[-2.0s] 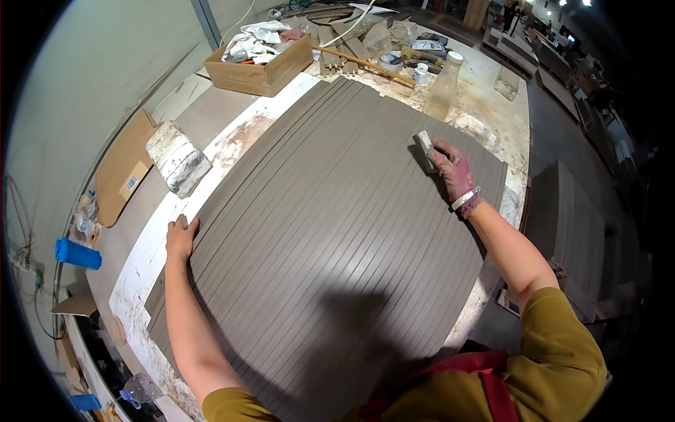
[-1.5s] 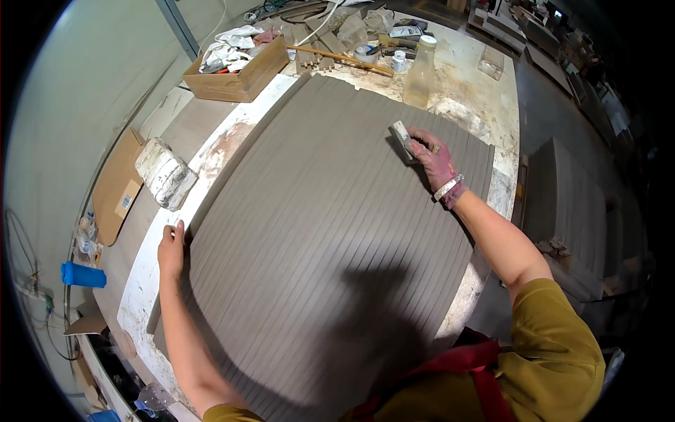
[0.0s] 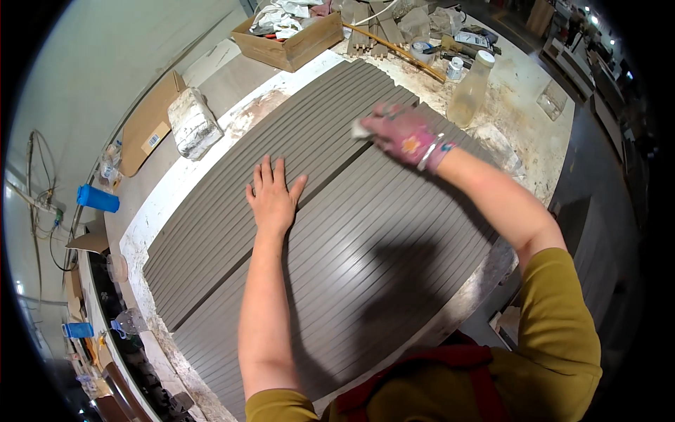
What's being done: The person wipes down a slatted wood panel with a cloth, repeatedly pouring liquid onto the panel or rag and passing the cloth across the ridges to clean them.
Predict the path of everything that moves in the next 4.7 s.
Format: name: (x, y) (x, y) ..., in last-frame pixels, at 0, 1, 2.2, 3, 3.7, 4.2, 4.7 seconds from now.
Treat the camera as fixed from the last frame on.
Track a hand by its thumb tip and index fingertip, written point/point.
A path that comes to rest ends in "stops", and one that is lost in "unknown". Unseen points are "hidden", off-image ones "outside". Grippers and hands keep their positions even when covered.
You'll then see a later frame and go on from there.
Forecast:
gray slatted wood panel: (316, 216) (342, 229) (284, 295) (254, 294) (297, 266) (311, 219) (311, 219)
small gray sanding block: (362, 129) (478, 163) (473, 142) (179, 377) stops
left hand: (303, 179)/(279, 160) (289, 178)/(269, 158) (231, 406)/(225, 396) (246, 404)/(235, 396) (238, 407)/(232, 397) (233, 398)/(210, 396) (312, 272)/(310, 260)
right hand: (379, 134)/(366, 128) (486, 168)/(482, 151) (483, 146)/(478, 134) (186, 379)/(175, 366) (452, 135)/(446, 119) (496, 147)/(497, 134) (503, 146)/(503, 141)

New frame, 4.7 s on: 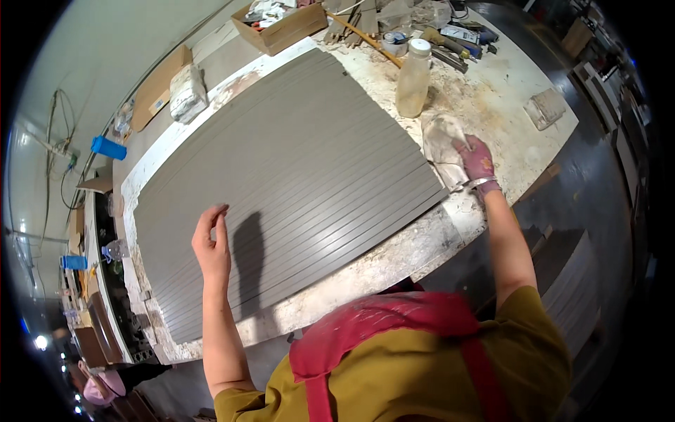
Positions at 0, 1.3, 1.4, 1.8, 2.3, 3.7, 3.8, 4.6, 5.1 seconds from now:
stained white cloth: (445, 146) (399, 25) (414, 27) (494, 118) (487, 142) (497, 173) (497, 161) (432, 180) (218, 296)
clear plastic bottle with white cap: (413, 80) (408, 83) (420, 85) (434, 96) (420, 92) (412, 83) stops
left hand: (219, 217)/(222, 208) (422, 97)/(403, 63) (428, 106)/(412, 69) (427, 108)/(456, 91) (419, 98)/(447, 98) (401, 96)/(369, 57) (378, 136)/(362, 92) (217, 337)/(181, 315) (215, 341)/(178, 324)
right hand: (453, 142)/(460, 138) (411, 74)/(411, 38) (430, 78)/(437, 46) (493, 132)/(485, 122) (482, 143)/(464, 131) (518, 182)/(502, 168) (498, 178)/(488, 164) (457, 151)/(460, 138) (256, 298)/(256, 298)

